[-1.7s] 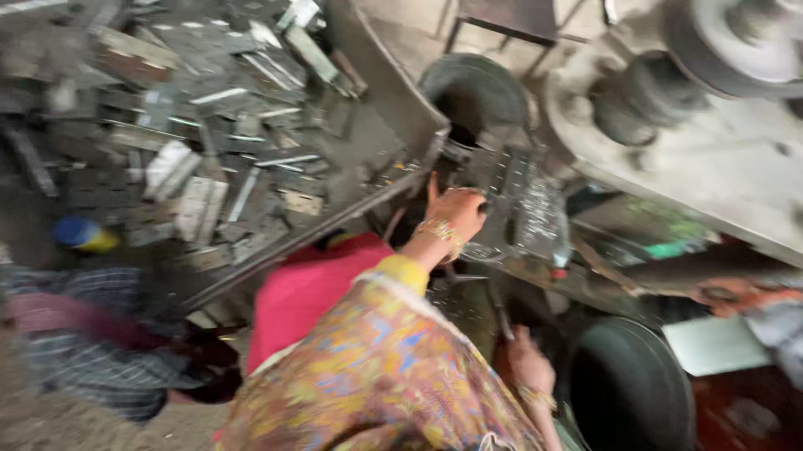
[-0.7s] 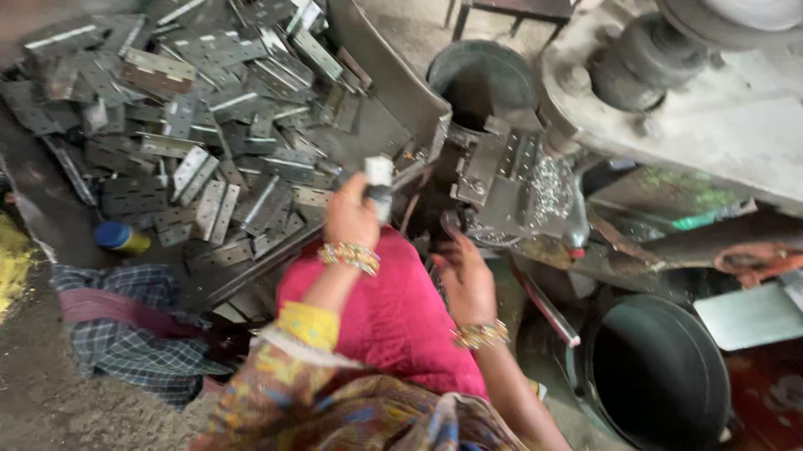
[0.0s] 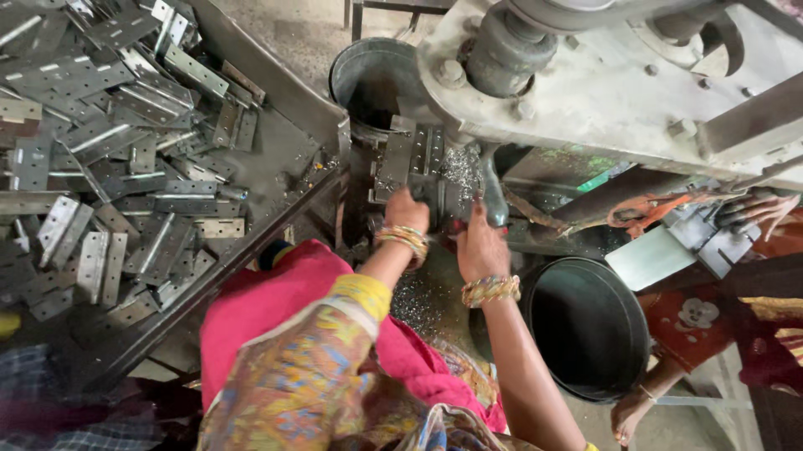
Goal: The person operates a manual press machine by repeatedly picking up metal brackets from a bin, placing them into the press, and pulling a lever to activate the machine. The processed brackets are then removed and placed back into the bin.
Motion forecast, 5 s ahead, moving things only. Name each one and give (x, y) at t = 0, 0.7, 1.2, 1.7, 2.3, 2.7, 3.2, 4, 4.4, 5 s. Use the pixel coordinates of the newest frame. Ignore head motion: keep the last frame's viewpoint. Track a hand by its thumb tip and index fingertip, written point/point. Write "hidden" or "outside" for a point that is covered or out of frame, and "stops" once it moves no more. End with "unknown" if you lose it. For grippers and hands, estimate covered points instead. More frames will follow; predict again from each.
bent metal press lever: (454, 231) (443, 284) (445, 280) (450, 276) (438, 283) (455, 251) (447, 265) (446, 283) (442, 278) (451, 276)
steel hinge with holes: (424, 195) (425, 180) (417, 164) (416, 152) (417, 149) (425, 206) (414, 201) (421, 177) (420, 161) (390, 166)
left hand: (418, 204)/(413, 196) (423, 215)/(420, 203) (424, 194)/(422, 174) (427, 193)/(424, 176) (431, 187)/(427, 170) (416, 237)/(423, 220) (419, 232)/(416, 214) (430, 197)/(423, 187) (431, 195)/(425, 184) (426, 192)/(419, 168)
right hand: (466, 233)/(483, 203) (450, 315)/(461, 310) (458, 314)/(473, 301) (465, 315)/(479, 302) (450, 323)/(463, 305) (476, 260)/(481, 266) (473, 283)/(477, 277) (460, 319)/(471, 306) (456, 311)/(468, 296) (470, 321)/(479, 311)

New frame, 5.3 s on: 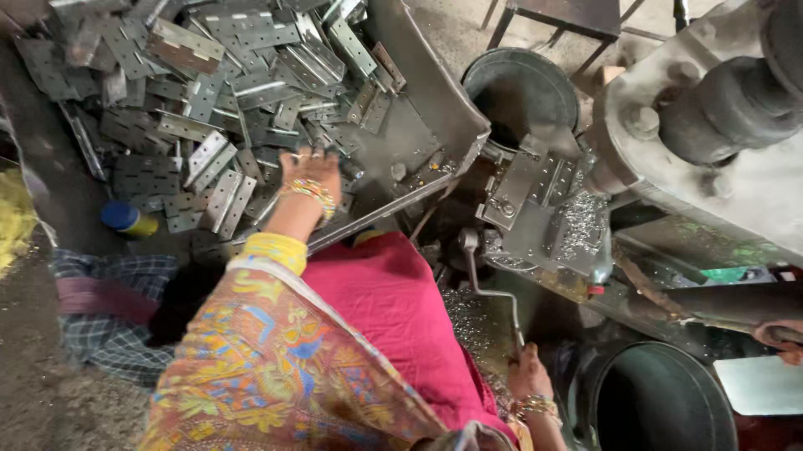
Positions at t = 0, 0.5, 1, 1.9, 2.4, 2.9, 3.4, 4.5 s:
bent metal press lever: (512, 301) (521, 292) (532, 275) (504, 313) (509, 308) (488, 310) (487, 316) (528, 291)
steel hinge with holes: (319, 163) (336, 177) (353, 191) stops
steel hinge with holes: hidden (349, 176) (428, 183) (514, 219) (522, 197) (525, 185) (513, 195) (515, 217)
left hand: (330, 178)/(332, 150) (340, 187)/(337, 167) (430, 201)/(426, 189) (509, 240)/(512, 216) (511, 231)/(512, 215) (515, 226)/(516, 210) (515, 221)/(515, 201) (516, 246)/(510, 225)
right hand: (519, 353)/(528, 349) (520, 346)/(544, 332) (560, 298)/(584, 284) (511, 351)/(523, 348) (515, 356)/(529, 344) (491, 359)/(509, 348) (491, 361)/(502, 353) (549, 314)/(550, 323)

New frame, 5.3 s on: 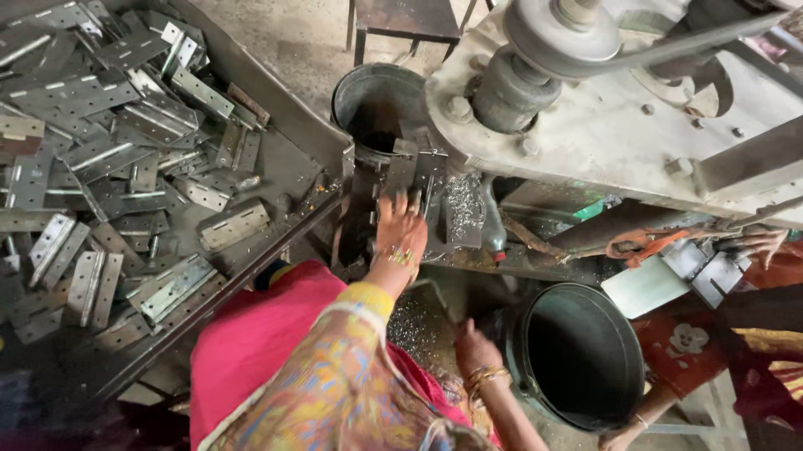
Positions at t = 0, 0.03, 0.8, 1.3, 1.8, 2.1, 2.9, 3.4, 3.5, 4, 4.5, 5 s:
steel hinge with holes: (420, 198) (416, 191) (397, 183) (197, 214) hidden hidden (226, 232) stops
steel hinge with holes: hidden hidden hidden hidden hidden (191, 209) (416, 214) (416, 199) (417, 195) (419, 184) (415, 185) (414, 213)
left hand: (417, 219)/(419, 198) (417, 218)/(418, 198) (411, 205)/(408, 194) (227, 231)/(218, 210) (221, 221)/(202, 205) (218, 220)/(214, 208) (418, 237)/(413, 219) (417, 217)/(417, 198) (419, 215)/(416, 200) (417, 213)/(416, 192) (415, 208)/(412, 194) (411, 241)/(410, 219)
right hand: (458, 340)/(469, 325) (459, 339)/(471, 325) (465, 344)/(471, 325) (474, 337)/(480, 329) (456, 337)/(466, 324) (454, 335)/(462, 318) (466, 314)/(474, 301) (464, 335)/(472, 323) (455, 335)/(464, 325) (450, 329)/(458, 323) (453, 338)/(465, 324) (463, 322)/(469, 309)

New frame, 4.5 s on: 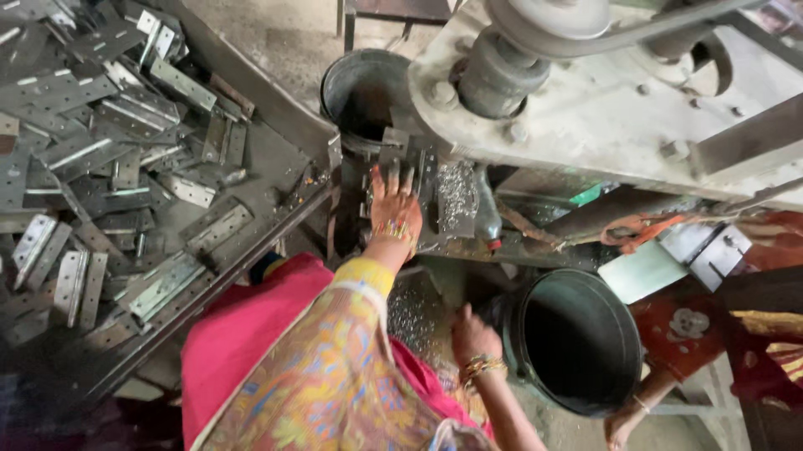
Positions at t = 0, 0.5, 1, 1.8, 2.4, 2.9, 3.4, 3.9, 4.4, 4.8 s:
bent metal press lever: (434, 283) (436, 277) (441, 276) (446, 279) (436, 285) (443, 284) (450, 278) (452, 274) (444, 278) (437, 284)
steel hinge with holes: (412, 173) (411, 200) (415, 199) (416, 183) (412, 178) (405, 169) (238, 209) hidden hidden hidden
left hand: (412, 195)/(410, 181) (409, 228)/(408, 207) (428, 220)/(424, 222) (419, 212)/(416, 202) (417, 203)/(415, 179) (412, 198)/(413, 181) (259, 229)/(231, 195) (249, 224)/(239, 203) (248, 217)/(231, 218) (252, 205)/(230, 198)
right hand: (455, 325)/(467, 311) (464, 308)/(469, 295) (466, 295)/(471, 284) (470, 315)/(476, 308) (451, 328)/(462, 307) (466, 333)/(470, 325) (471, 327)/(480, 314) (467, 325)/(476, 309) (457, 321)/(468, 304) (456, 331)/(466, 313)

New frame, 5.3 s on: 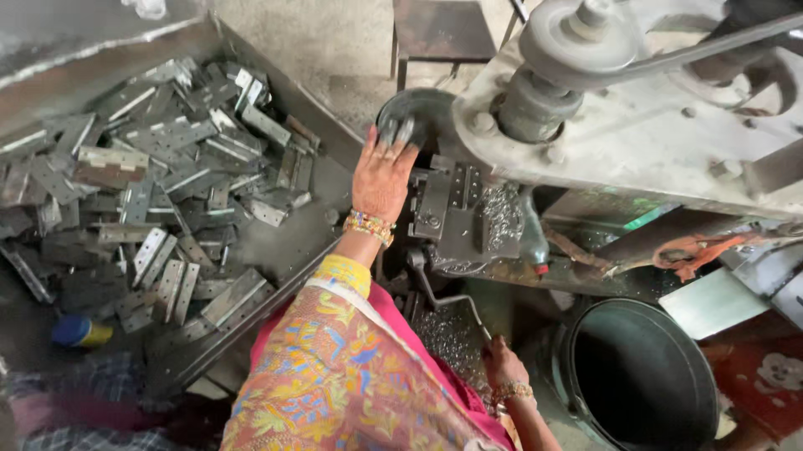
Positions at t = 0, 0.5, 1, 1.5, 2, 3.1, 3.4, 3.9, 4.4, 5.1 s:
steel hinge with holes: (397, 135) (417, 183) (448, 221) (451, 219) (446, 222) (449, 194) (446, 232) (453, 224) (446, 215) (450, 209)
left hand: (404, 164)/(410, 151) (418, 222)/(424, 210) (449, 238)/(442, 226) (452, 242)/(440, 234) (444, 242)/(439, 229) (453, 217)/(453, 193) (442, 255)/(442, 237) (463, 237)/(461, 234) (454, 242)/(446, 229) (449, 236)/(445, 227)
right hand: (485, 351)/(493, 347) (480, 355)/(489, 349) (497, 318)/(504, 323) (481, 342)/(490, 334) (473, 349)/(489, 329) (475, 348)/(485, 338) (486, 335)/(494, 321) (485, 345)/(497, 321) (478, 342)/(491, 335) (489, 349)/(496, 341)

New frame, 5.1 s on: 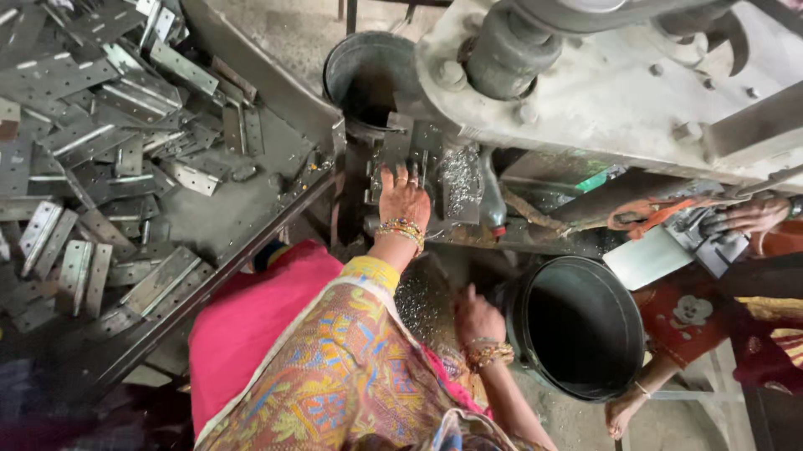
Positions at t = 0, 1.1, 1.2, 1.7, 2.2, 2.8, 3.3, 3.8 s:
bent metal press lever: (443, 273) (446, 277) (447, 276) (447, 285) (461, 250) (464, 239) (446, 263) (441, 265)
steel hinge with holes: (418, 170) (393, 161) (349, 179) hidden hidden hidden hidden hidden
steel hinge with holes: (242, 129) (242, 129) (242, 129) (248, 136) (349, 269) (436, 212) (423, 178) (425, 164)
left hand: (418, 200)/(412, 190) (409, 197)/(402, 171) (357, 196)/(350, 180) (240, 157)/(236, 152) (330, 281)/(332, 267) (413, 221)/(408, 200) (421, 201)/(414, 196) (421, 189)/(414, 175)
right hand: (458, 312)/(465, 303) (464, 324)/(471, 313) (465, 324)/(475, 310) (460, 326)/(471, 322) (352, 264)/(351, 253) (465, 230)/(483, 218) (463, 294)/(476, 283) (466, 296)/(473, 292)

